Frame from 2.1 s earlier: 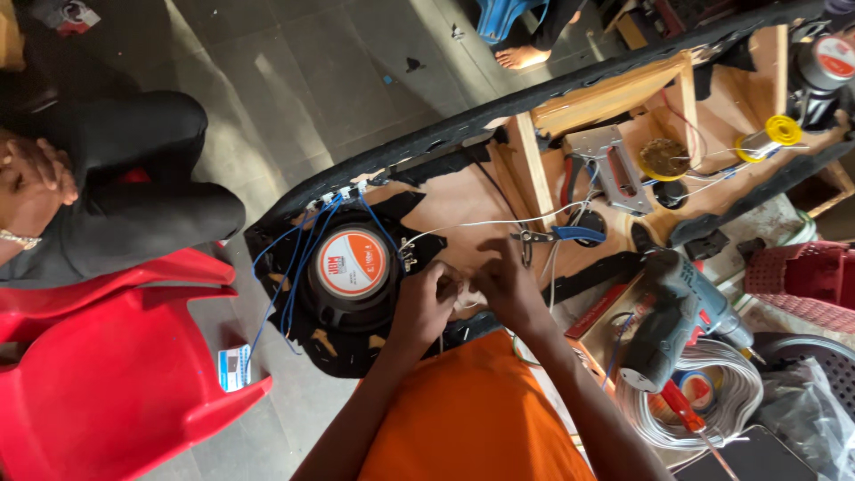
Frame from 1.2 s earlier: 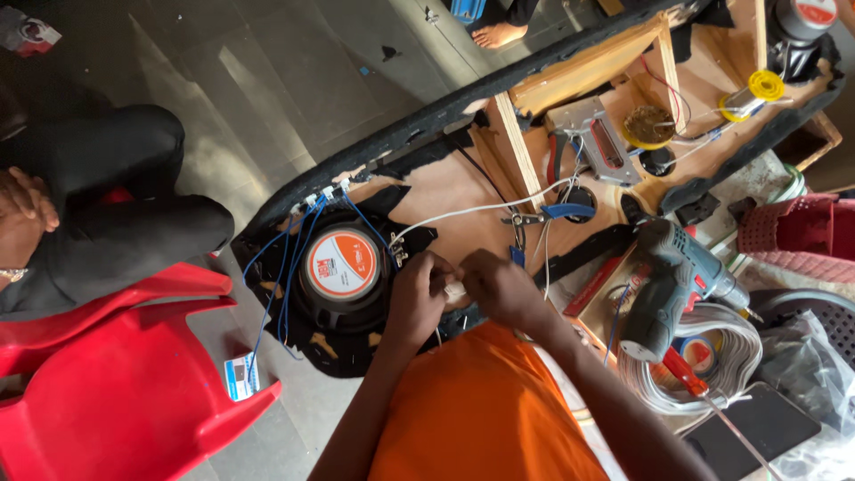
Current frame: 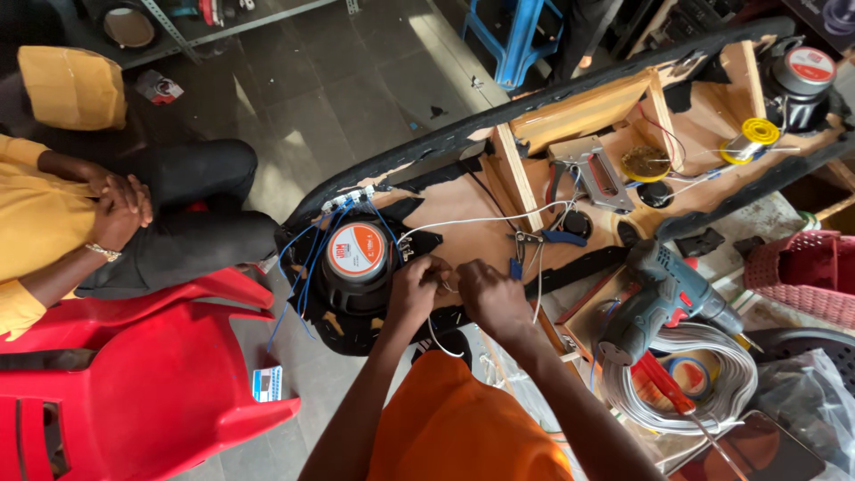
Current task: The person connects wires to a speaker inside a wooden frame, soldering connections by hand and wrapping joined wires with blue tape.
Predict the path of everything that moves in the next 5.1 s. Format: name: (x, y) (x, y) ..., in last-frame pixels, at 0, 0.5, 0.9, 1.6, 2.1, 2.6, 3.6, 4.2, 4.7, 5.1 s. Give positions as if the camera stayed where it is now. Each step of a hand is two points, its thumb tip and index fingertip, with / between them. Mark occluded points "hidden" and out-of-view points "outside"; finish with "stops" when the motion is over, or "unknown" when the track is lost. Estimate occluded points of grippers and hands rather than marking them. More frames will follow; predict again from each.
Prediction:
left hand: (448, 272)/(447, 271) (444, 272)/(444, 270) (444, 274)/(443, 273) (437, 281)/(442, 274) (443, 273)/(442, 273) (440, 275)/(440, 269) (442, 269)/(440, 267) (435, 273)/(440, 269) (441, 272)/(440, 270) (439, 268)/(431, 263)
right hand: (465, 278)/(465, 270) (469, 272)/(469, 261) (458, 275)/(457, 270) (458, 278)/(459, 271) (463, 259)/(470, 246) (459, 279)/(453, 269) (459, 268)/(459, 275) (456, 276)/(455, 269) (462, 283)/(458, 270) (457, 278)/(458, 277)

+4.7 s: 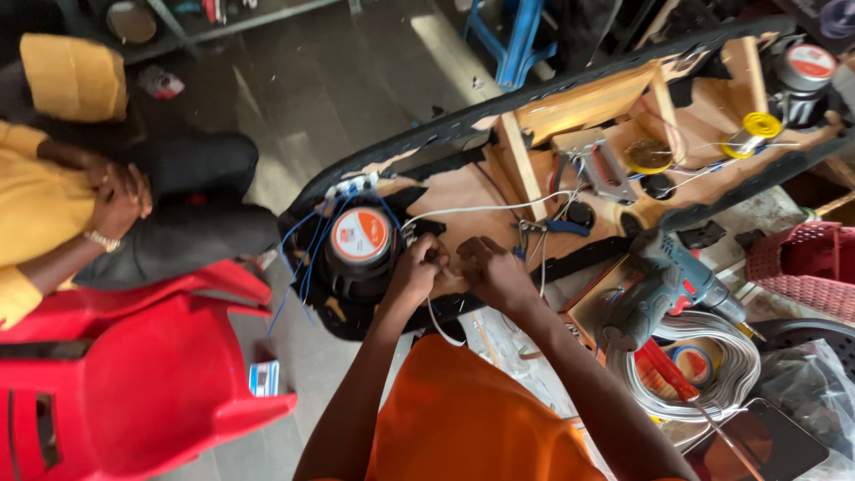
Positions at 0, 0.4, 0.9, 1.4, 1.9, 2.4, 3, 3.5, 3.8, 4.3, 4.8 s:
short white wire: (436, 322) (435, 309) (409, 258) (442, 248) (447, 234) (447, 234) (447, 234) (447, 234) (447, 234) (452, 278) (472, 256)
long white speaker wire: (481, 208) (481, 208) (481, 208) (481, 208) (516, 221) (514, 225) (493, 231) (460, 239) (463, 239) (494, 238) (468, 240)
left hand: (446, 259)/(446, 257) (445, 253)/(437, 248) (354, 276)/(358, 266) (434, 261)/(423, 245) (476, 258)/(473, 245) (466, 241)/(481, 220) (404, 206)/(392, 206) (412, 254)/(405, 245) (413, 261)/(400, 262) (445, 270)/(427, 253) (381, 305)/(382, 279)
right hand: (467, 268)/(464, 255) (463, 263)/(463, 262) (470, 269)/(465, 261) (555, 310)/(552, 293) (553, 231)/(541, 210) (547, 239)/(551, 224) (556, 243)/(566, 222) (463, 245)/(458, 226) (470, 231)/(468, 221) (450, 274)/(454, 273) (477, 210)/(468, 207)

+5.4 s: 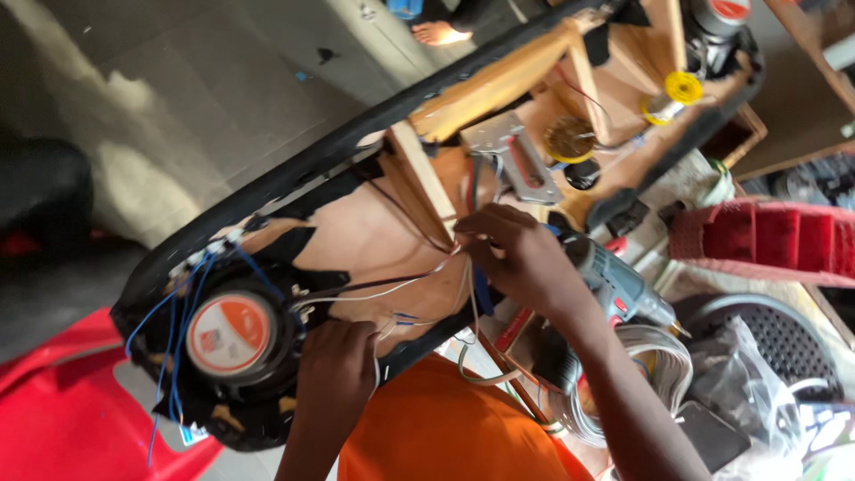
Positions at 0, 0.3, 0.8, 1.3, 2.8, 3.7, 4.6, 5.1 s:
blue tape roll: (627, 370) (627, 370) (627, 370) (563, 360) hidden (420, 290) (453, 255) (453, 255)
short white wire: (383, 331) (378, 339) (352, 348) (352, 348) hidden (395, 313) (402, 316) (357, 381)
left hand: (374, 343)/(374, 333) (369, 349)/(369, 336) (569, 369)/(575, 351) (542, 410)/(540, 356) (479, 315)/(436, 255) (394, 328)/(381, 305) (396, 325)/(389, 299) (398, 336)/(393, 325)
right hand: (466, 244)/(459, 230) (598, 281)/(592, 263) (729, 430)/(726, 417) (586, 433)/(587, 411) (470, 337)/(447, 316) (415, 298)/(410, 250) (405, 305)/(404, 259) (421, 341)/(419, 325)

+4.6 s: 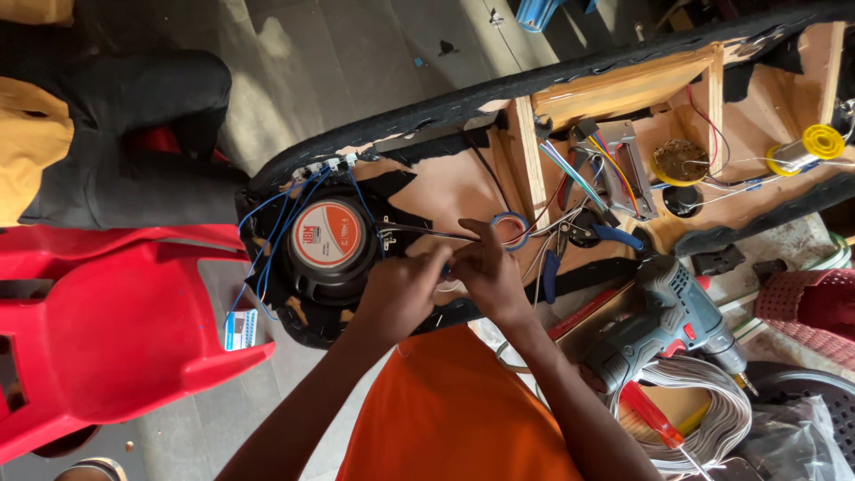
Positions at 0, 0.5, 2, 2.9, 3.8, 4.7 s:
short white wire: (445, 283) (389, 330) (376, 329) (386, 339) (370, 291) (378, 301)
left hand: (441, 280)/(441, 254) (438, 294)/(437, 283) (433, 284)/(427, 280) (435, 278)/(439, 271) (427, 264)/(428, 263) (436, 260)/(436, 260)
right hand: (453, 265)/(462, 224) (460, 300)/(464, 280) (460, 277)/(461, 255) (456, 262)/(462, 260) (448, 289)/(452, 265) (450, 265)/(457, 266)

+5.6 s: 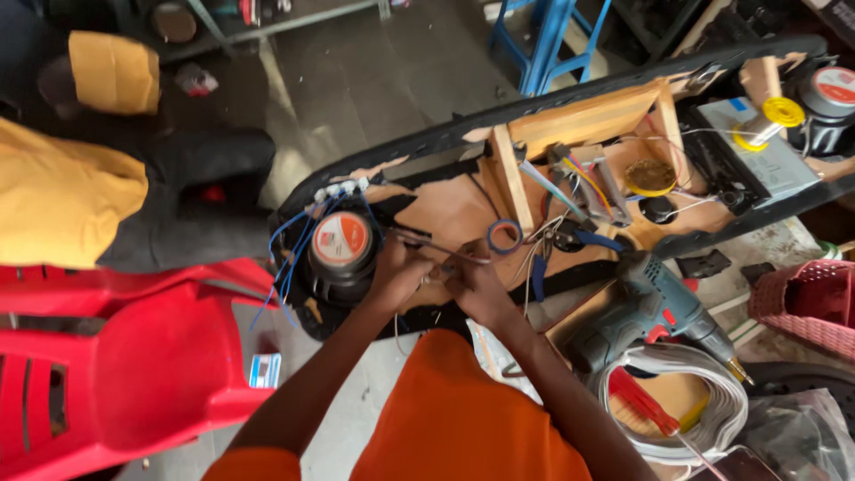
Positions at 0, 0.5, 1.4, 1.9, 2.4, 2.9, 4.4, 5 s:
blue tape roll: (504, 237) (504, 237) (504, 237) (504, 237) (504, 237) (462, 259) (452, 302) (466, 278)
short white wire: (397, 325) (398, 319) (398, 310) (434, 279) (438, 280) hidden hidden hidden
left hand: (428, 261)/(416, 239) (434, 263)/(424, 240) (440, 262)/(438, 266) (431, 269)/(427, 273) (446, 283)/(430, 273) (459, 273)/(456, 260) (421, 290)/(437, 279) (475, 318)/(473, 286)
right hand: (451, 276)/(447, 262) (443, 273)/(457, 269) (452, 272)/(447, 263) (448, 274)/(446, 271) (450, 277)/(449, 258) (466, 288)/(463, 282) (494, 283)/(487, 251) (499, 256)/(510, 249)

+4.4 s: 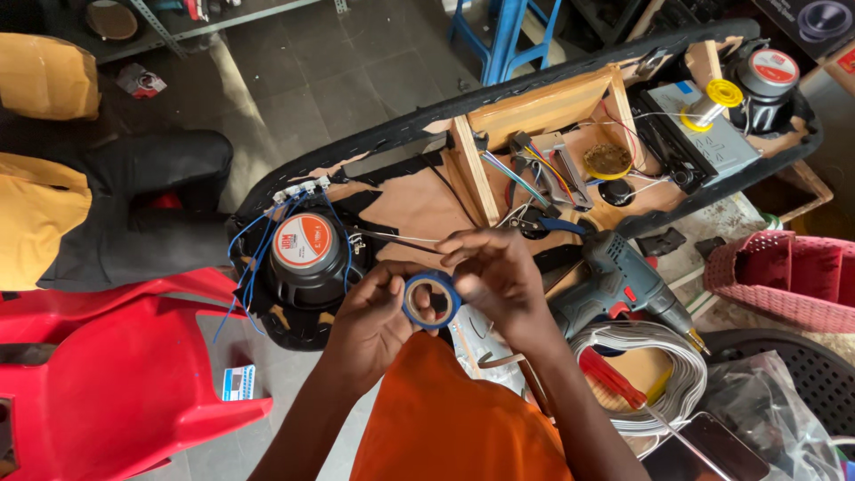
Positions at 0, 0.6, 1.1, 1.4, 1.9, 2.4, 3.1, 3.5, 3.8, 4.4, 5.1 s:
blue tape roll: (430, 299) (443, 274) (424, 242) hidden hidden hidden (462, 257) stops
short white wire: hidden hidden hidden hidden (427, 274) (427, 274) (417, 279) (414, 283) (412, 283) (384, 304) (391, 322)
left hand: (398, 289)/(413, 276) (454, 314)/(450, 282) (442, 283)/(443, 260) (471, 304)/(452, 225) (494, 192)/(473, 200) (518, 285)/(501, 296) (388, 304)/(404, 280) (404, 283)/(405, 260) (416, 275)/(421, 260) (410, 266)/(396, 240) (411, 280)/(411, 257)
right hand: (471, 278)/(463, 246) (475, 250)/(485, 243) (457, 269)/(459, 249) (441, 307)/(426, 297) (454, 246)/(450, 244) outside (441, 286)/(433, 277) (440, 275)/(452, 237) (429, 279)/(440, 237) (434, 268)/(437, 243) (422, 268)/(441, 239)

